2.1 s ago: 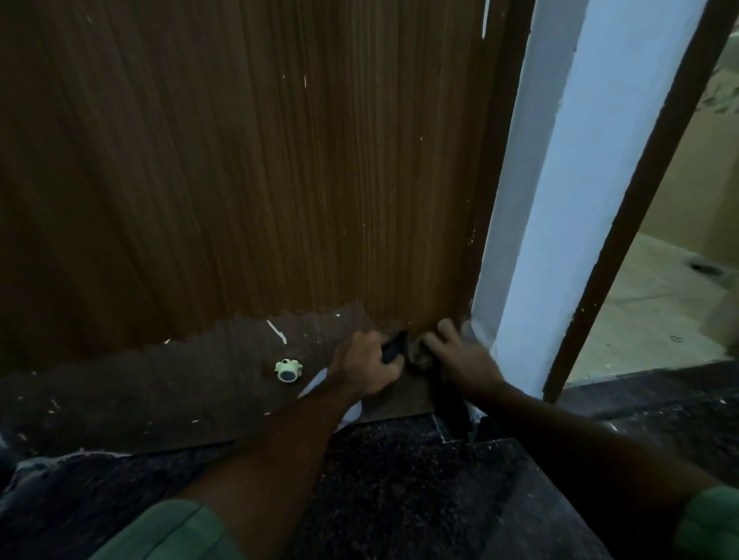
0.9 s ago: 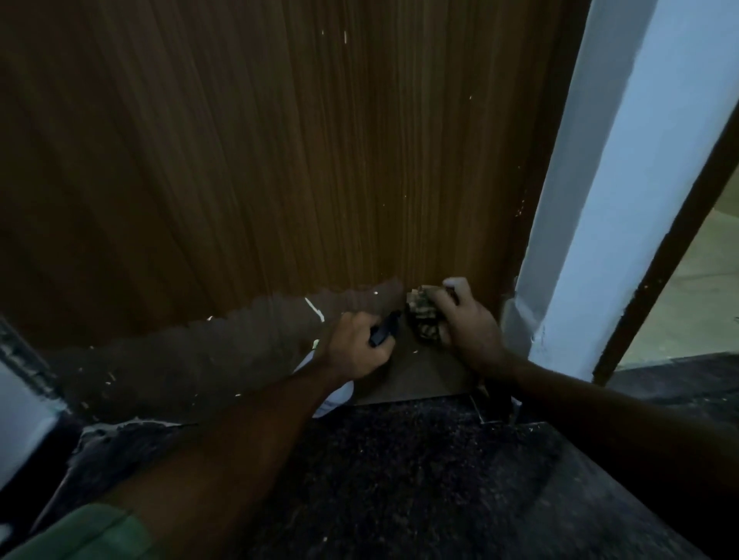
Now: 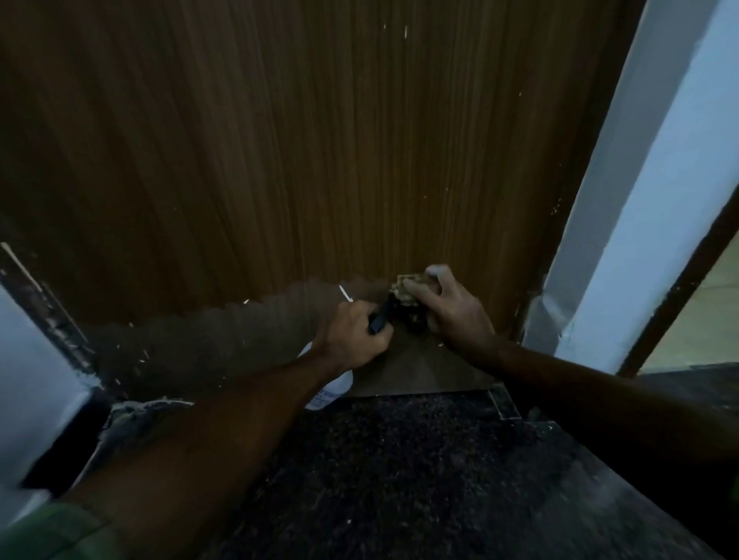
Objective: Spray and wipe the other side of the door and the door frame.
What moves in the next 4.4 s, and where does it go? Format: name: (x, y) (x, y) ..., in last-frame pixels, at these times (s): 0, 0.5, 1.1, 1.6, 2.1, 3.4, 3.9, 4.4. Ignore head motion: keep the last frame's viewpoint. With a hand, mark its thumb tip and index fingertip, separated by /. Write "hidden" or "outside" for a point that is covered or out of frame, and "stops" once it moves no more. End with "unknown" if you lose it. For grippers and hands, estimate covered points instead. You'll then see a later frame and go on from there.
white spray bottle with black nozzle: (335, 383) (309, 389) (288, 390) (262, 392) (235, 406) (184, 425) (149, 429) (138, 425)
checkered cloth: (405, 296) (392, 327) (375, 327) (348, 335) (333, 303) (253, 285) (241, 317) (216, 346)
left hand: (387, 326)/(374, 337) (368, 336)/(348, 347) (349, 340)/(333, 347) (319, 338)/(306, 346) (296, 345)/(278, 354) (231, 357)/(216, 367) (213, 366)/(194, 373) (192, 358)/(174, 366)
right hand: (427, 306)/(412, 281) (408, 332)/(388, 311) (395, 329)/(368, 308) (365, 332)/(341, 313) (351, 310)/(336, 284) (277, 290)/(254, 259) (266, 330)/(250, 303) (226, 347)/(211, 327)

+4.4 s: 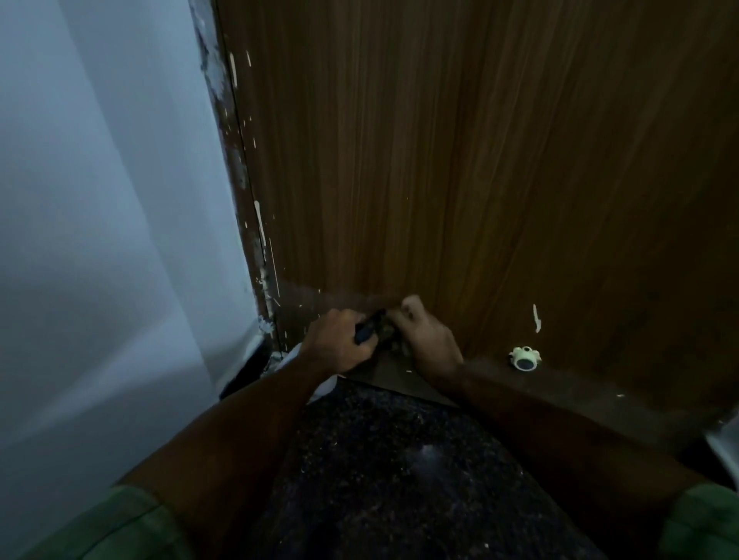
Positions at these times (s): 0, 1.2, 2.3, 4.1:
white spray bottle with black nozzle: (326, 384) (274, 409) (259, 389) (276, 411)
checkered cloth: (391, 331) (313, 307) (262, 289) (303, 340)
left hand: (374, 337)/(363, 341) (309, 339)/(296, 357) (273, 315)/(268, 336) (292, 340)/(289, 360)
right hand: (400, 335)/(390, 313) (326, 315)/(319, 297) (274, 298)/(271, 279) (311, 346)/(316, 345)

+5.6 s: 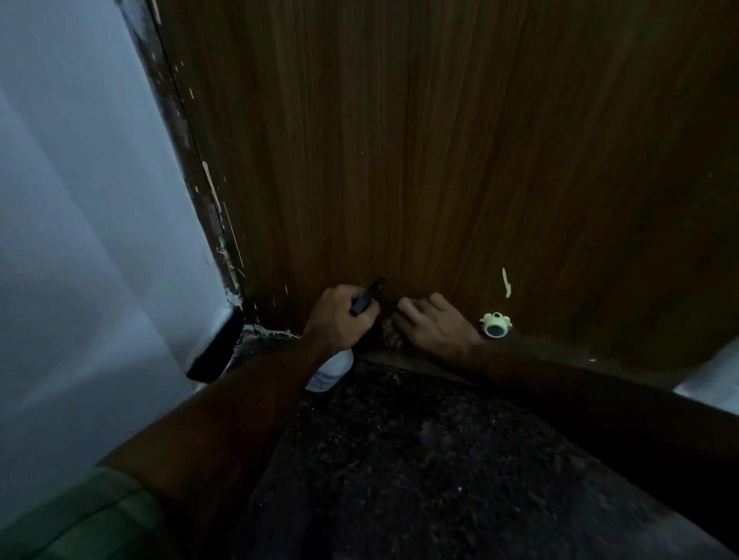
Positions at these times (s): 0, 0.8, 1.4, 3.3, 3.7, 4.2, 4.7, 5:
white spray bottle with black nozzle: (335, 365) (414, 387) (411, 377) (426, 371) (436, 387) (461, 390) (488, 387) (508, 397)
checkered cloth: (393, 330) (530, 348) (478, 331) (507, 358) (514, 349) (550, 333) (589, 331) (604, 362)
left hand: (374, 302)/(359, 319) (479, 354)/(460, 358) (463, 325)/(446, 337) (480, 318)/(466, 330) (500, 351)/(484, 356) (521, 356)/(505, 356) (547, 353)/(533, 357) (567, 364)/(553, 364)
right hand: (409, 325)/(406, 318) (562, 348)/(543, 322) (498, 343)/(490, 314) (529, 354)/(513, 345) (547, 351)/(521, 341) (585, 337)/(566, 321) (621, 353)/(609, 321) (626, 379)/(616, 347)

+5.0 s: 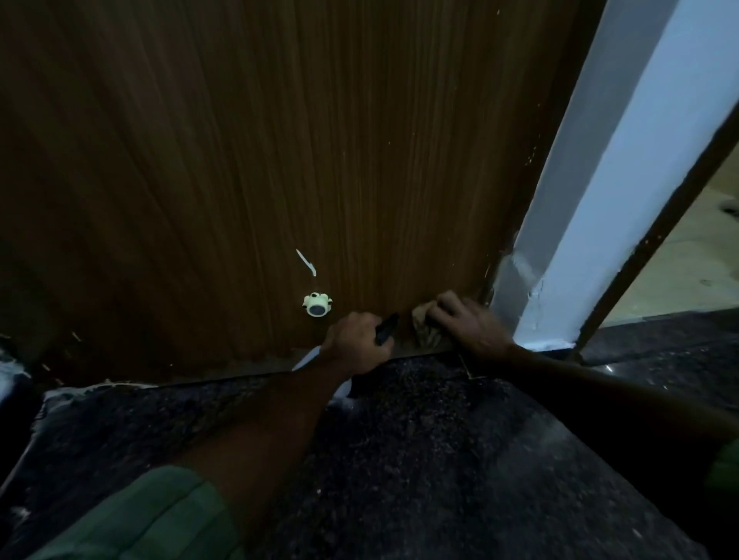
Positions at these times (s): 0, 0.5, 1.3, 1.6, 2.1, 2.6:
white spray bottle with black nozzle: (342, 386) (362, 382) (327, 368) (334, 369) (329, 395) (268, 400)
checkered cloth: (426, 324) (451, 310) (450, 341) (435, 348) (450, 353) (371, 362)
left hand: (390, 337)/(376, 341) (414, 337)/(398, 343) (411, 367)/(397, 360) (412, 359)/(399, 362) (374, 349)/(357, 358) (321, 356)/(308, 361)
right hand: (445, 334)/(432, 308) (463, 329)/(463, 297) (468, 362)/(453, 325) (444, 347)/(438, 339) (461, 354)/(466, 349) (398, 365)/(406, 355)

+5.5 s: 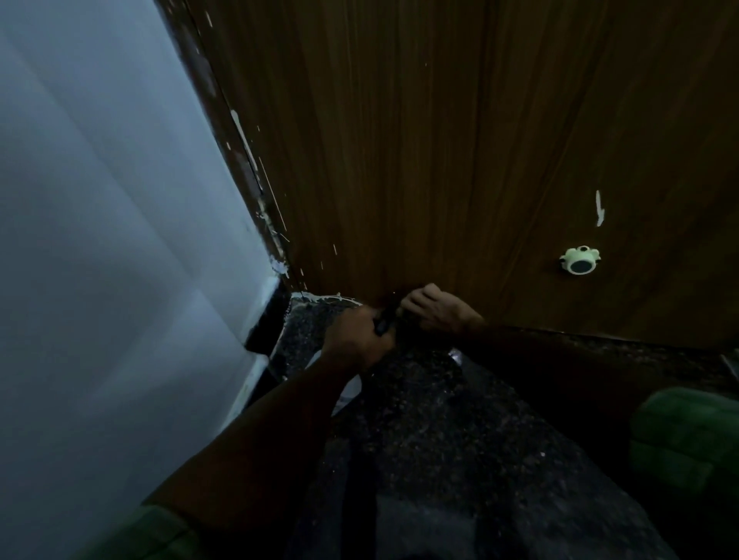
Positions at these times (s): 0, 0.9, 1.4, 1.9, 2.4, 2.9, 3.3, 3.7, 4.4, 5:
white spray bottle with black nozzle: (349, 388) (305, 370) (342, 357) (471, 334) (483, 321) (492, 316) (514, 312) (505, 308) (514, 304) (515, 302)
checkered cloth: hidden hidden hidden (557, 311) (568, 253) (562, 269) (562, 268) (576, 279) (571, 282) (568, 291)
left hand: (390, 327)/(378, 339) (306, 294)/(309, 303) (370, 286)/(362, 305) (539, 291)/(525, 299) (549, 275)/(533, 279) (551, 256)/(537, 269) (571, 247)/(565, 260) (565, 243)/(555, 258) (581, 229)/(571, 249) (583, 224)/(568, 244)

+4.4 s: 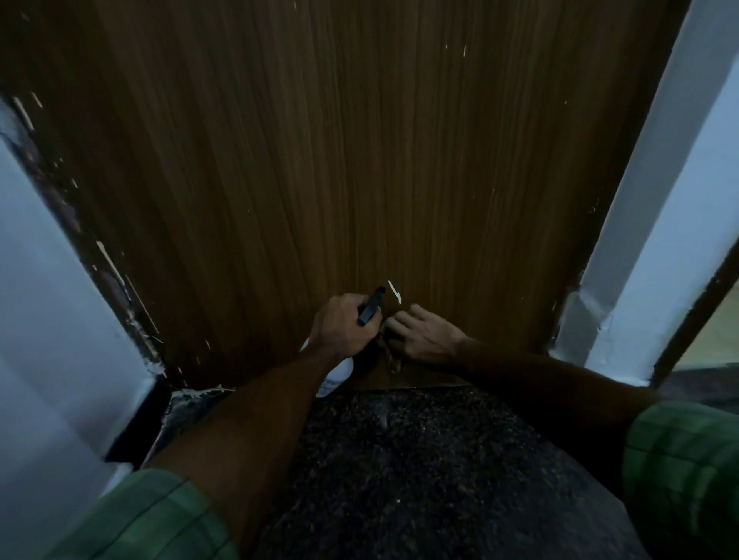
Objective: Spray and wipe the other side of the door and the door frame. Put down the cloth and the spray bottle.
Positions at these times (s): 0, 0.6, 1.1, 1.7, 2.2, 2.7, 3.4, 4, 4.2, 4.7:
white spray bottle with black nozzle: (338, 371) (340, 369) (340, 364) (334, 202) hidden hidden hidden hidden hidden hidden
checkered cloth: (391, 346) (389, 353) (378, 344) (404, 164) outside hidden outside hidden hidden hidden
left hand: (377, 309)/(369, 324) (377, 306)/(370, 320) (378, 300)/(374, 312) (382, 121)/(378, 131) unknown
right hand: (404, 340)/(400, 335) (400, 334)/(392, 332) (396, 332)/(388, 319) (412, 169)/(405, 149) unknown

